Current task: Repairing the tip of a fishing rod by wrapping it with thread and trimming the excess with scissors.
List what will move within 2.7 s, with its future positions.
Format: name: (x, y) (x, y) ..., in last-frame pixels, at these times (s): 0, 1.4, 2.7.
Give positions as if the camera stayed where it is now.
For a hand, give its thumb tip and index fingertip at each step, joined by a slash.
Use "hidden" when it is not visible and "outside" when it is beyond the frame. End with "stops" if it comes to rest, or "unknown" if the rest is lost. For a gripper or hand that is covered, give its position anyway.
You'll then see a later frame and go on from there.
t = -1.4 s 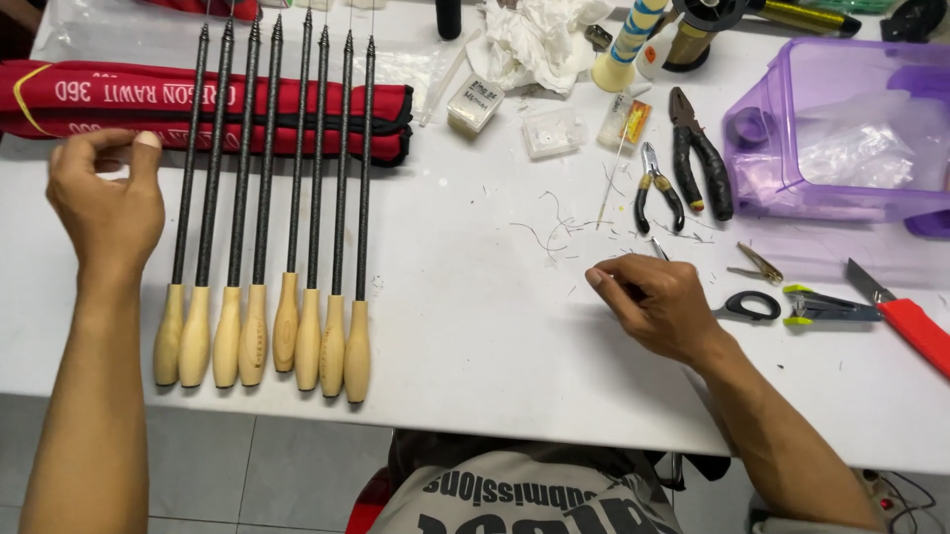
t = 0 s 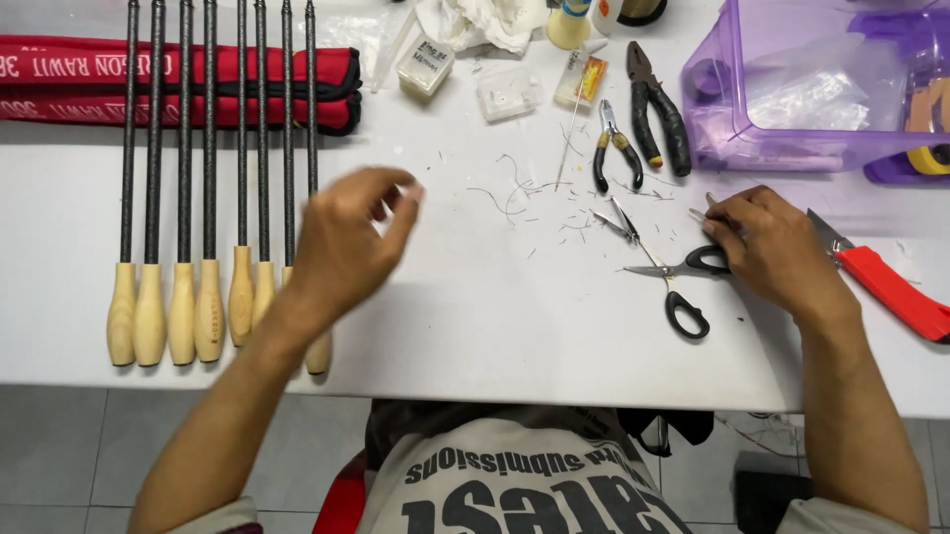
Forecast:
black fishing rod with wooden handle: (313, 175) (414, 249) (437, 336)
metal nail clipper: (711, 212) (705, 219) (577, 305)
left hand: (417, 193)/(414, 186) (500, 30)/(510, 31) (500, 198)/(519, 193)
right hand: (712, 227)/(712, 218) (700, 241)/(706, 245) (654, 425)/(653, 397)

